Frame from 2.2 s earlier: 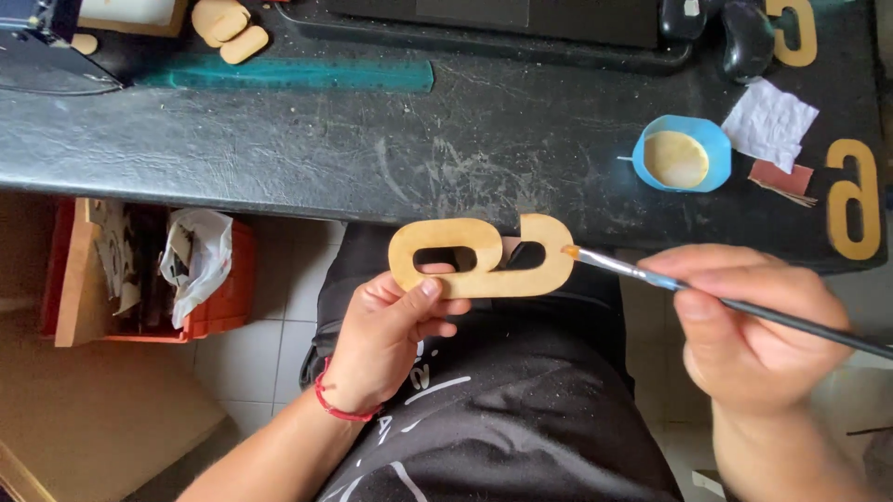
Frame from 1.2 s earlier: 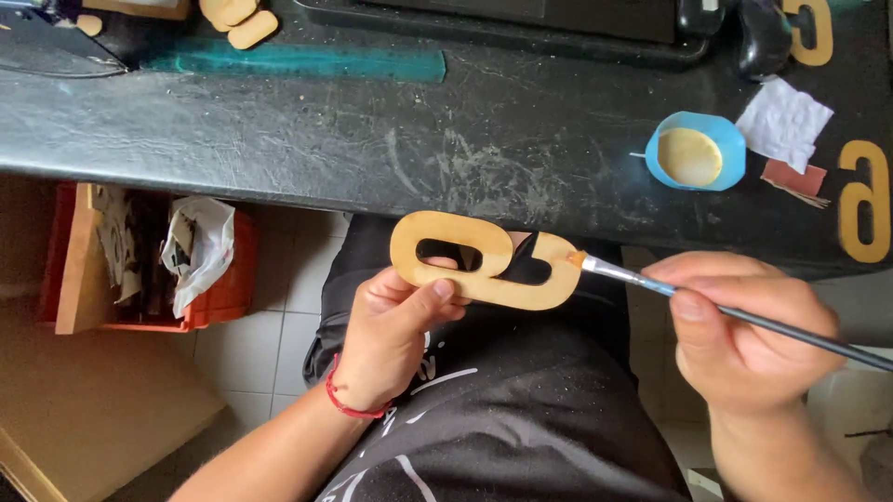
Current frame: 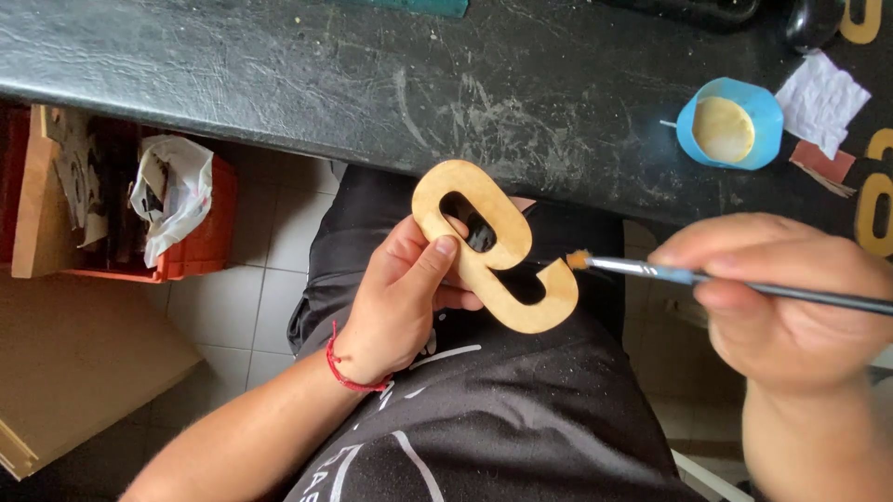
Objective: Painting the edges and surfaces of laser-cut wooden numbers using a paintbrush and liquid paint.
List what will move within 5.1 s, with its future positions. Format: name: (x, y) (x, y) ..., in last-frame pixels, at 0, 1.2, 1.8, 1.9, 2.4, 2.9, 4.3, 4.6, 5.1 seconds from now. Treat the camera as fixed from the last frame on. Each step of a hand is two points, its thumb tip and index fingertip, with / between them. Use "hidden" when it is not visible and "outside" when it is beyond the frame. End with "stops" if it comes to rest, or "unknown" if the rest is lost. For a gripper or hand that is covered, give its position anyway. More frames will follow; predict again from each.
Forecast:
wooden number 6 cutout: (500, 255) (499, 253) (498, 248) (500, 248) (498, 244) (502, 234) (533, 264) (531, 267) (538, 275)
thin paintbrush with dark handle: (746, 286) (717, 372) (723, 386) (715, 400) (708, 405) (676, 392) (602, 387) (639, 420) (617, 400)
left hand: (451, 239)/(462, 235) (451, 240)/(464, 231) (450, 233)/(462, 228) (451, 232)/(464, 224) (449, 231)/(461, 220) (449, 223)/(460, 214) (492, 239)/(499, 242) (492, 234)/(512, 227) (502, 236)/(513, 242)
right hand: (703, 288)/(706, 263) (638, 352)/(661, 334) (673, 373)/(698, 354) (639, 376)/(665, 362) (653, 401)/(675, 377) (622, 367)/(652, 357) (547, 369)/(586, 361) (574, 404)/(618, 393) (561, 387)/(601, 374)

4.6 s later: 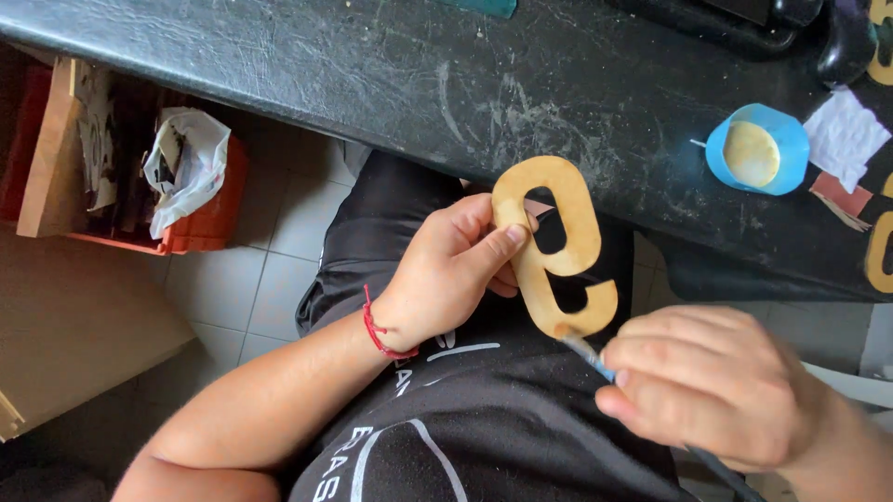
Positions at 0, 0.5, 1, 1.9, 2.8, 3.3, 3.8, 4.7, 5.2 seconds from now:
wooden number 6 cutout: (558, 264) (565, 271) (567, 271) (562, 258) (560, 281) (563, 261) (566, 245) stops
thin paintbrush with dark handle: (663, 418) (642, 397) (642, 386) (669, 427) (790, 359) (661, 388) (704, 394) (735, 374) (687, 390)
left hand: (523, 228)/(541, 223) (534, 230)/(543, 238) (539, 233)/(538, 249) (530, 217)/(548, 216) (527, 239)/(525, 249) (532, 229)/(548, 226) (532, 226)/(541, 230) (528, 219)/(545, 213) (524, 220)/(538, 218)
right hand: (597, 399)/(643, 391) (586, 381)/(628, 371) (567, 343)/(604, 333) (622, 427)/(651, 398) (743, 367)/(743, 336) (595, 358)/(636, 346) (635, 342)/(658, 345) (667, 315)/(688, 310) (650, 376)/(682, 368)

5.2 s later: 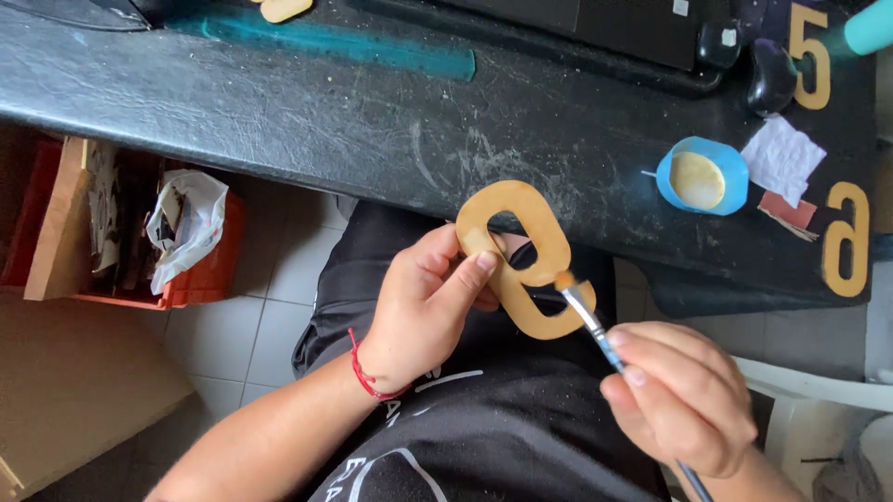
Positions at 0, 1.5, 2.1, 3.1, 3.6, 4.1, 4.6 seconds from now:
wooden number 6 cutout: (530, 272) (546, 320) (554, 317) (553, 267) (536, 236) (496, 220) (461, 225)
thin paintbrush with dark handle: (642, 399) (758, 330) (751, 382) (665, 227) (676, 250) (647, 251) outside
left hand: (491, 256)/(504, 254) (512, 282)/(514, 292) (519, 277)/(521, 284) (598, 230)/(588, 241) (521, 258)/(538, 187) (504, 275)/(520, 171) (466, 274)/(471, 190)
right hand: (610, 388)/(636, 379) (682, 306)/(701, 292) (715, 388)/(730, 356) (636, 237)/(594, 226) (646, 254)/(613, 241) (620, 249)/(582, 236) (809, 189)/(805, 183)

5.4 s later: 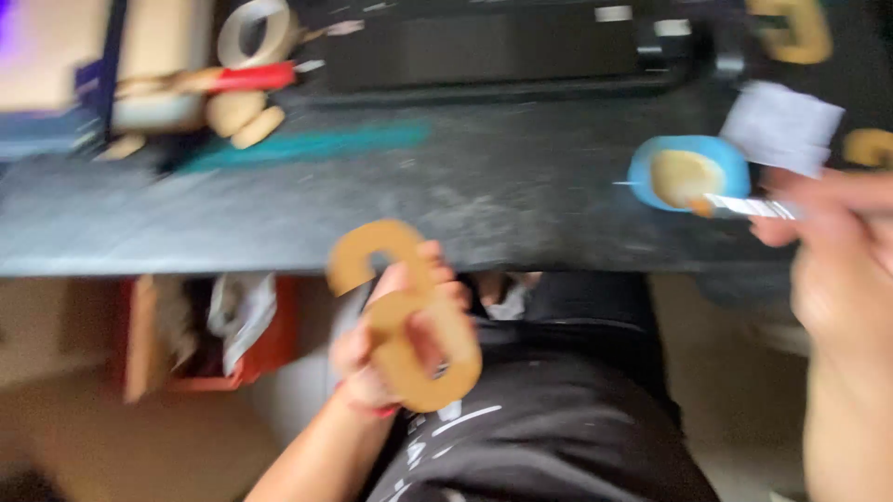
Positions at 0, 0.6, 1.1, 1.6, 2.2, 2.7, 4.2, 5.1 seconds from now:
wooden number 6 cutout: (403, 310) (411, 327) (412, 331) (413, 333) (425, 347) (437, 356) (443, 351) (452, 348)
thin paintbrush with dark handle: (823, 213) (561, 426) (562, 463) (541, 468) (577, 422) (566, 405) (516, 458) (540, 490)
left hand: (367, 335)/(433, 248) (363, 352)/(463, 275) (362, 352)/(467, 276) (366, 352)/(473, 277) (374, 368)/(491, 294) (392, 368)/(466, 316) (385, 390)/(495, 289) (398, 381)/(497, 290)
right hand: (810, 193)/(793, 196) (494, 400)/(501, 379) (495, 451)/(495, 429) (507, 480)/(499, 452) (529, 422)/(533, 403) (510, 413)/(515, 391) (486, 465)/(489, 445) (507, 485)/(509, 469)

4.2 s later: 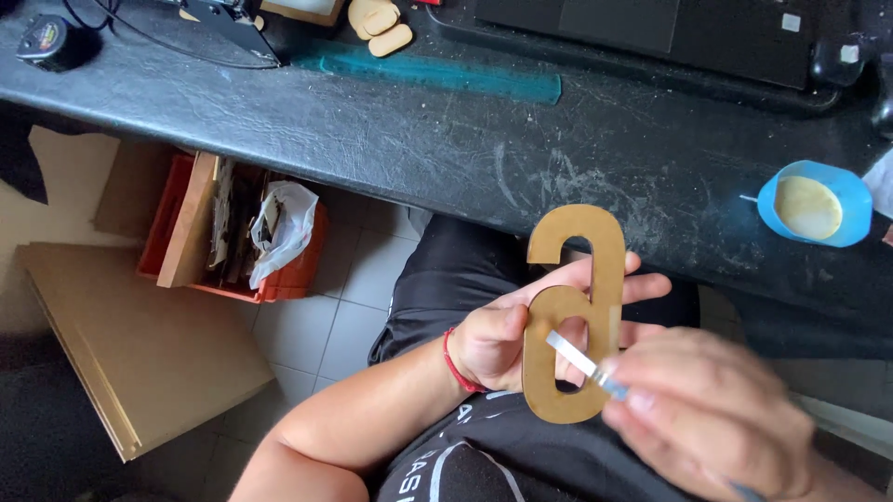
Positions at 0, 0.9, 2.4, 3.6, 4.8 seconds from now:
wooden number 6 cutout: (573, 304) (581, 304) (577, 321) (578, 323) (572, 311)
thin paintbrush with dark handle: (656, 421) (672, 458) (739, 487) (755, 497) (761, 500)
left hand: (520, 322)/(632, 261) (531, 317)/(631, 262) (529, 330)/(638, 280) (536, 340)/(636, 280) (527, 314)/(636, 273)
right hand: (609, 421)/(633, 400) (623, 446)/(645, 430) (687, 479)/(714, 462) (702, 495)/(726, 469) (692, 495)/(727, 470)

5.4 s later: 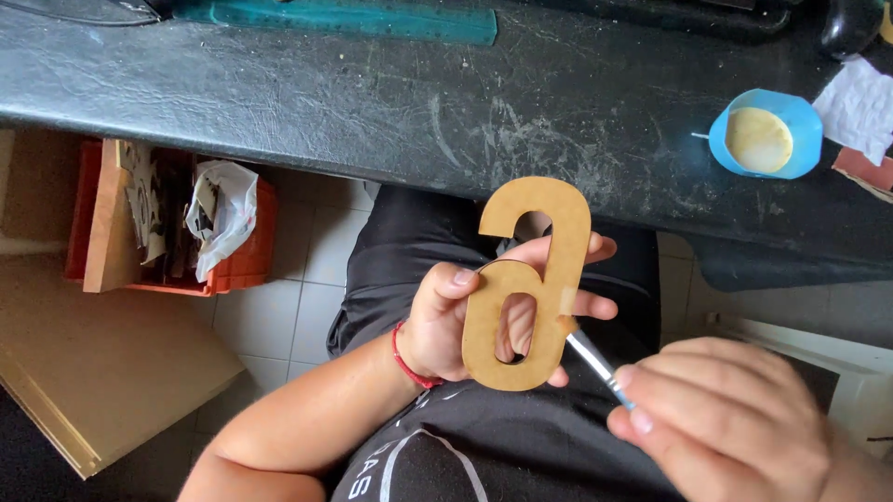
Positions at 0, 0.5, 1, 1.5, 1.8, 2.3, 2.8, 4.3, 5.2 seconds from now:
wooden number 6 cutout: (523, 280) (535, 290) (531, 292) (532, 290) (529, 293) (542, 310) (541, 309) (541, 303) (533, 282)
thin paintbrush with dark handle: (670, 446) (731, 397) (668, 469) (736, 405) (672, 451) (762, 387) (772, 383) (659, 410) (879, 440)
left hand: (474, 278)/(587, 246) (486, 282)/(597, 268) (482, 284)/(599, 269) (484, 281)/(590, 269) (485, 281)/(602, 268) (500, 299)/(620, 296) (502, 301)/(612, 295) (503, 282)/(589, 299) (494, 276)/(605, 263)
right hand: (614, 420)/(635, 420) (658, 367)/(687, 354) (607, 439)/(641, 433) (668, 378)/(699, 369) (606, 424)/(634, 415) (678, 339)/(711, 331) (689, 351)/(720, 337) (596, 389)/(630, 385) (821, 428)/(872, 414)

